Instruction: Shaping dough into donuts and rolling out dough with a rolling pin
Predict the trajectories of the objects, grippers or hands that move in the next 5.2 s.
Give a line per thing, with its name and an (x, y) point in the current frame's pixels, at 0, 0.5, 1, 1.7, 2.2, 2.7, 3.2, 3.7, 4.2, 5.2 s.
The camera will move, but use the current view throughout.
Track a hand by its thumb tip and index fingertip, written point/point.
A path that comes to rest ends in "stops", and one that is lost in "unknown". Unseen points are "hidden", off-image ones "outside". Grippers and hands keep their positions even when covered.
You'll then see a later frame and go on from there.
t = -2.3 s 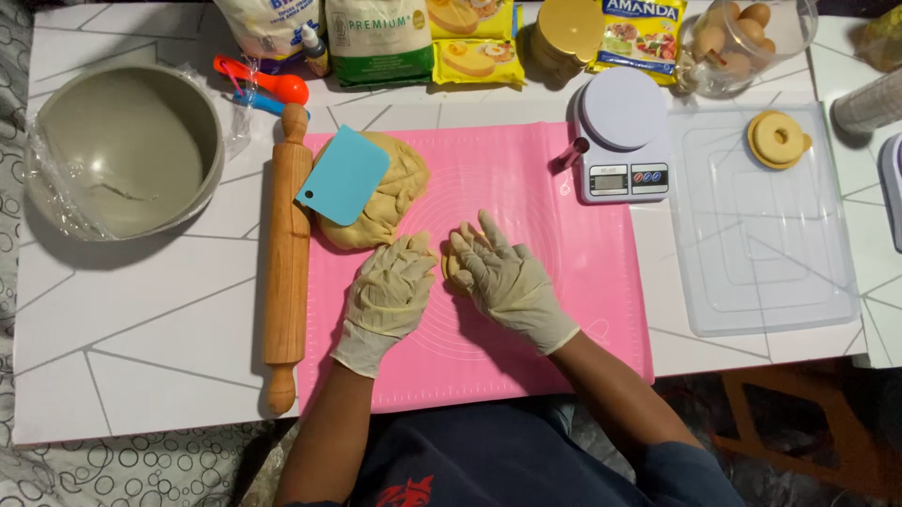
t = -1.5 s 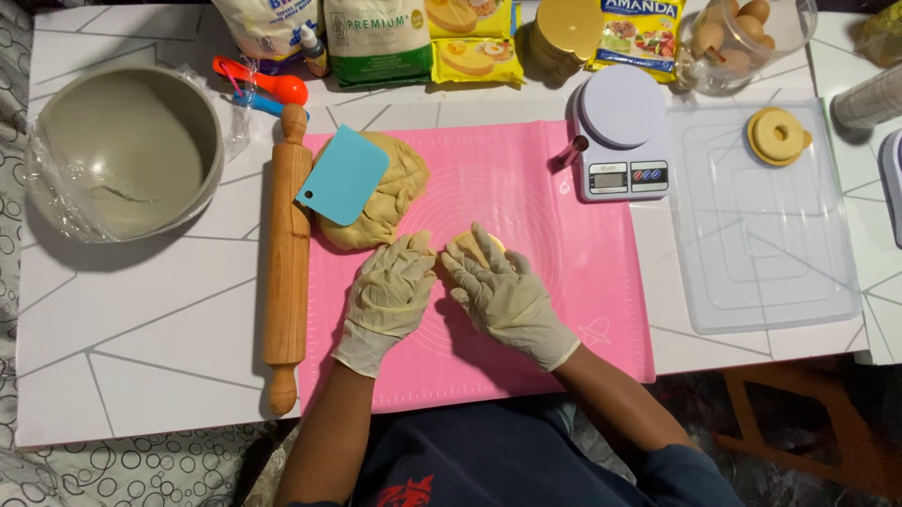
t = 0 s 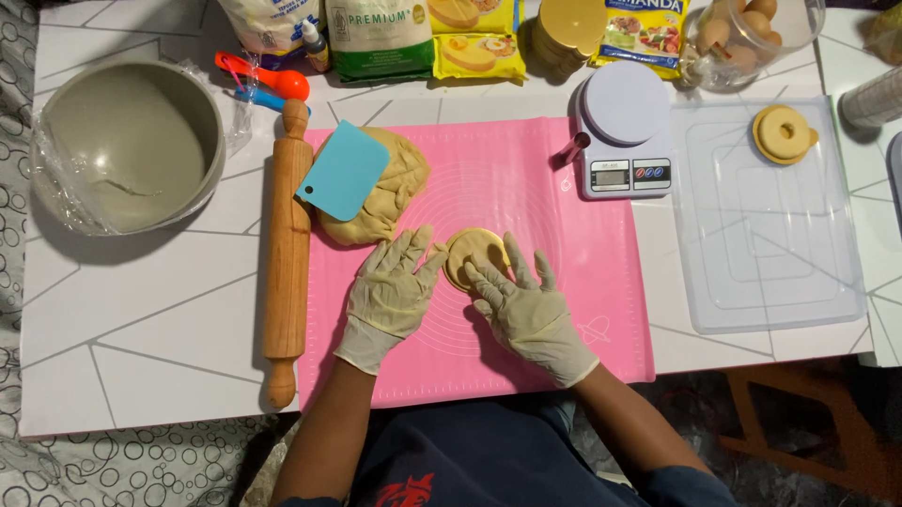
right hand: (481, 303)/(465, 267) (486, 297)/(469, 260) (491, 289)/(477, 251) (476, 281)/(459, 242) (464, 278)/(446, 238) (460, 299)/(439, 260) (463, 279)/(445, 242) (474, 279)/(454, 238) (479, 273)/(462, 232) (466, 299)/(445, 259)

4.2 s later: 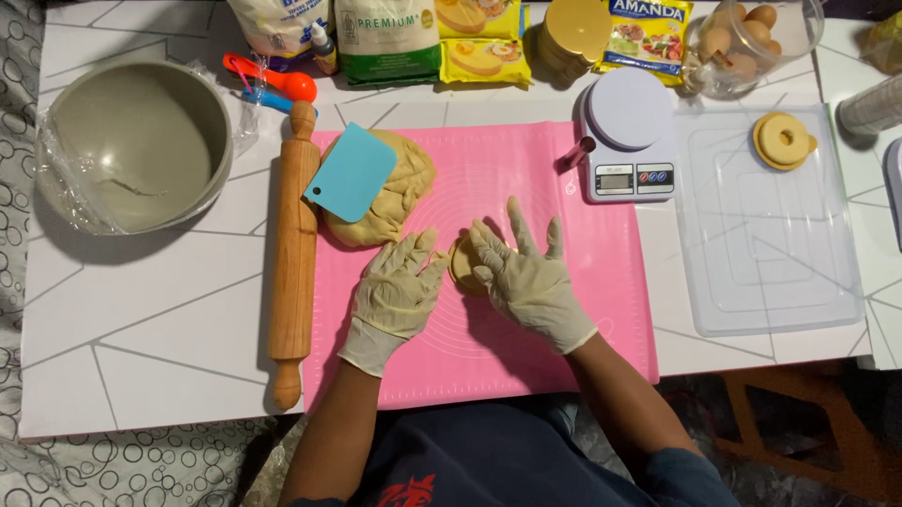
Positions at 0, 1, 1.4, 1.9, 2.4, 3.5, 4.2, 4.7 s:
right hand: (486, 273)/(468, 232) (473, 299)/(451, 259) (471, 300)/(460, 260) (483, 297)/(464, 256) (469, 312)/(454, 270) (498, 292)/(478, 253) (494, 274)/(478, 234) (470, 275)/(455, 234)

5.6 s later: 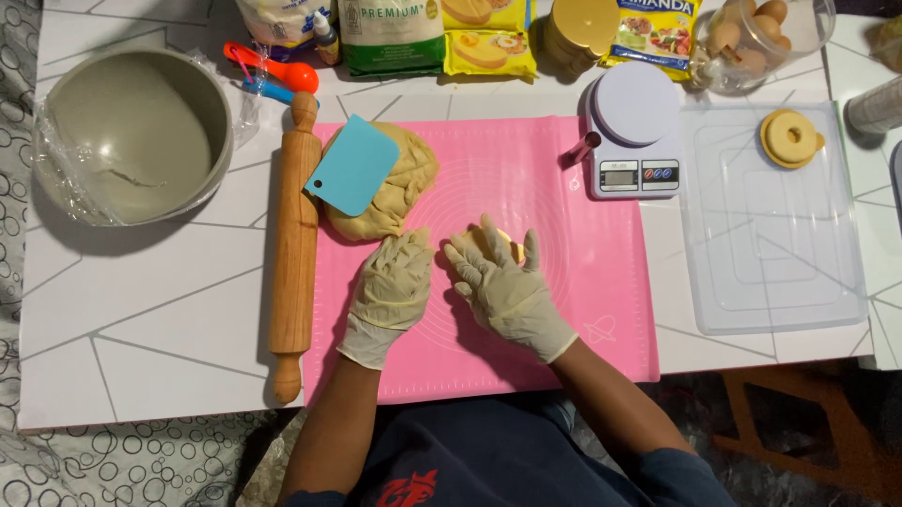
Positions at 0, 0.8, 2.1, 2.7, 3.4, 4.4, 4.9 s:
right hand: (465, 287)/(445, 250) (479, 269)/(462, 230) (470, 300)/(449, 261) (504, 293)/(474, 249) (498, 293)/(480, 254) (506, 274)/(485, 235) (521, 260)/(504, 220)

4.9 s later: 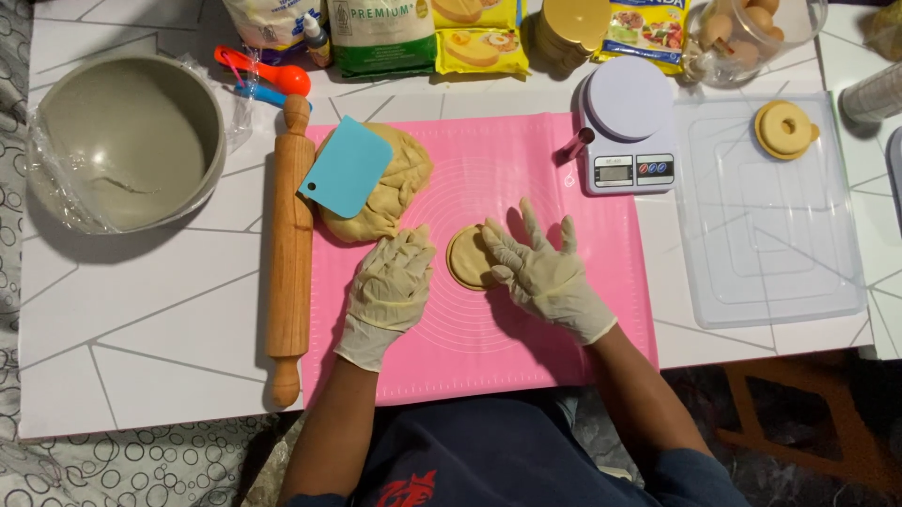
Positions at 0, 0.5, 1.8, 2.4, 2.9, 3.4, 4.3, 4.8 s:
left hand: (428, 273)/(434, 251) (430, 275)/(436, 252) (429, 278)/(433, 252) (428, 279)/(433, 254) (431, 277)/(436, 252) (429, 278)/(434, 253) (438, 276)/(443, 246) (441, 282)/(453, 248)
right hand: (519, 259)/(502, 220) (533, 279)/(515, 235) (491, 270)/(472, 228) (471, 277)/(454, 236) (470, 292)/(451, 253) (488, 291)/(471, 251) (497, 290)/(483, 248) (495, 291)/(483, 249)

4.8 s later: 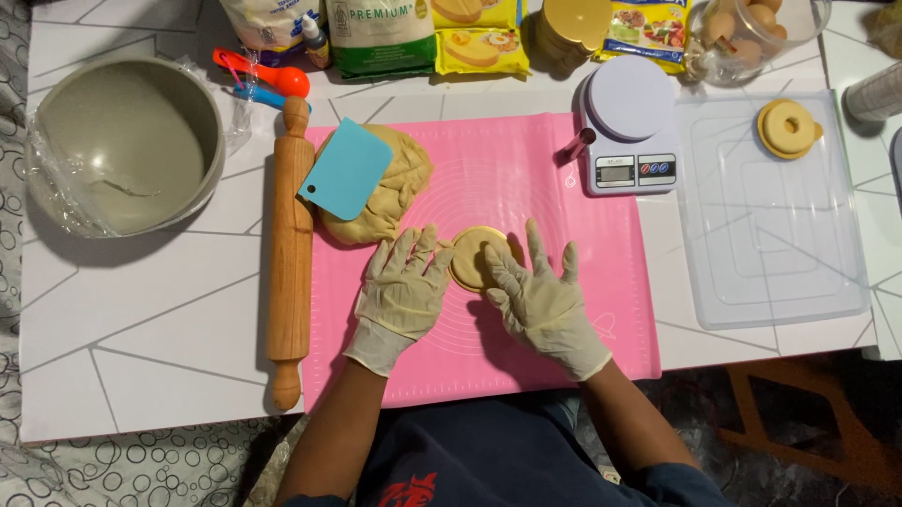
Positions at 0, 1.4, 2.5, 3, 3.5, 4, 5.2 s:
left hand: (441, 283)/(452, 249) (431, 276)/(436, 251) stops
right hand: (495, 293)/(482, 250) (468, 305)/(454, 265) (538, 273)/(525, 231) (502, 298)/(483, 257) (483, 308)/(463, 270) (494, 283)/(479, 244) (479, 276)/(465, 232)

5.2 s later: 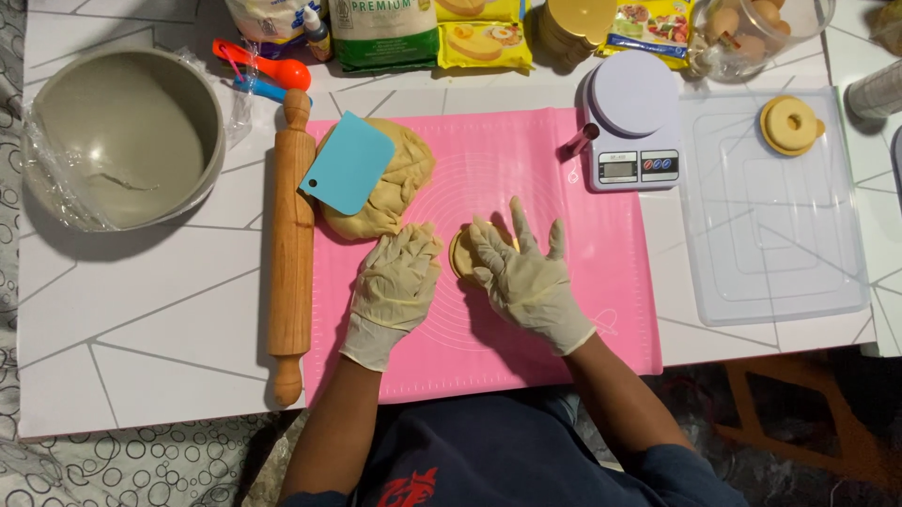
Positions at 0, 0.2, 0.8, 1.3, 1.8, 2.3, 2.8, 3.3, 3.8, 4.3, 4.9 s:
small metal tube cutter: (582, 139) (582, 139) (582, 139) (582, 139) (582, 139) (582, 139) (565, 158) (489, 248) (486, 251) stops
right hand: (483, 272)/(468, 228) (476, 281)/(460, 237) (478, 280)/(460, 242) (542, 253)/(529, 210) (552, 276)/(539, 225) (597, 151)/(603, 107) (562, 174)/(561, 136) (494, 256)/(494, 242) (490, 261)/(490, 249) stops

